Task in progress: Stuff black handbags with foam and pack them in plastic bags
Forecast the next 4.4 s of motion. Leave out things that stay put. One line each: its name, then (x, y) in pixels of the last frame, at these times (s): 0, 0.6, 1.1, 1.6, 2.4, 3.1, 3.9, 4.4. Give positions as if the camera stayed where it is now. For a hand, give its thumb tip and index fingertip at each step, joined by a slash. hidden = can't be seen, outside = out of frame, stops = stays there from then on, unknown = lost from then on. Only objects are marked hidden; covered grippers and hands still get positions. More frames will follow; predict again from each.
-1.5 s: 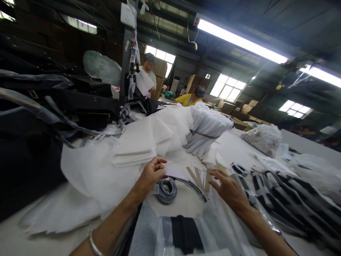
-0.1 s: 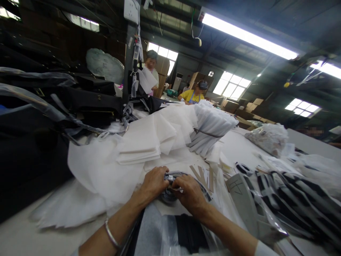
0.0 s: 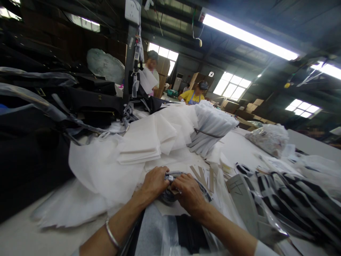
coiled strap in plastic wrap: (170, 189) (171, 191) (175, 188) (169, 191) (172, 192) (172, 197) (173, 196) (171, 191)
left hand: (165, 180)/(169, 172) (167, 182)/(170, 173) (167, 166)/(167, 173) (172, 172)/(167, 180) (169, 171)/(168, 178) (175, 174)/(172, 178) (171, 188)/(171, 185) (166, 187)/(169, 175)
right hand: (173, 186)/(174, 191) (174, 182)/(168, 178) (177, 179)/(174, 176) (171, 182)/(167, 180) (170, 178)/(168, 180) (174, 183)/(175, 178) (178, 184)/(173, 184) (174, 175)/(169, 177)

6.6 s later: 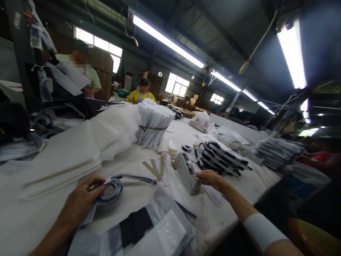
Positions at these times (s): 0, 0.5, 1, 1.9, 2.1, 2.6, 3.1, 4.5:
coiled strap in plastic wrap: (108, 191) (111, 191) (80, 207) (62, 219) (67, 217) (76, 213) (82, 208) (119, 195)
left hand: (108, 185)/(105, 183) (107, 184)/(105, 182) (107, 184)/(107, 183) (106, 187)/(110, 183) (106, 188)/(110, 183) (105, 190)/(109, 183) (108, 189)/(107, 178) (109, 194)/(107, 184)
right hand: (196, 174)/(198, 178) (203, 180)/(205, 184) (202, 183)/(203, 186) (105, 184)/(112, 187) (106, 185)/(113, 188) (112, 186)/(123, 188) (116, 181)/(113, 179) outside

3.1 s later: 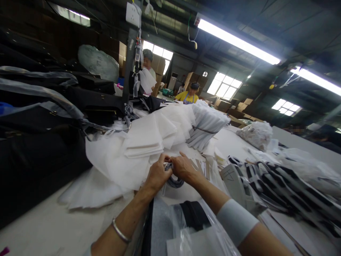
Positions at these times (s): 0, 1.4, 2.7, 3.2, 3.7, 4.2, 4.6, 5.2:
coiled strap in plastic wrap: (175, 176) (195, 178) (225, 216) stops
black handbag wrapped in white foam and plastic: (189, 224) (189, 224) (187, 221) (193, 217) (190, 216) (188, 216) (189, 219) (191, 221)
left hand: (170, 169)/(171, 160) (169, 173)/(165, 165) (199, 182)/(196, 179) unknown
right hand: (173, 165)/(169, 163) outside (238, 243)/(215, 243) (222, 225)/(207, 225) (224, 231)/(207, 222) (224, 239)/(208, 227) (227, 237)/(210, 227) (228, 239)/(212, 228)

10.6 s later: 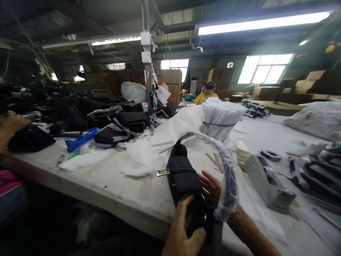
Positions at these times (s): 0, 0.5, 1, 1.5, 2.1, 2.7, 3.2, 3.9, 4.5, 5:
black handbag with gold clasp and wrapped handle: (188, 191) (195, 191) (198, 190) (191, 191) (190, 191) (191, 186) (189, 190) (190, 191) (187, 191) (188, 188)
left hand: (206, 231)/(196, 197) (190, 214)/(194, 205) unknown
right hand: (211, 187)/(200, 173) (209, 200)/(215, 199) (220, 187)/(224, 187) (212, 193)/(216, 189) (215, 181)/(216, 174) (204, 175)/(200, 170) (191, 182)/(186, 182) (191, 184)/(187, 187) (186, 182)/(185, 182) (201, 218)/(192, 189)

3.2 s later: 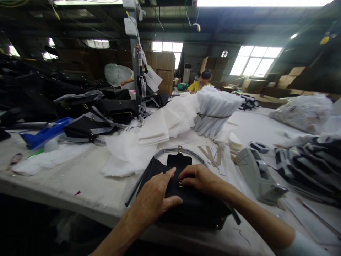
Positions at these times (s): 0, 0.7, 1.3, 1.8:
left hand: (178, 200)/(176, 169) (178, 201)/(175, 169) (177, 196)/(176, 177) (169, 213)/(176, 190)
right hand: (184, 182)/(179, 182) (184, 185)/(179, 188) (178, 181)/(177, 181) (194, 223)/(185, 191)

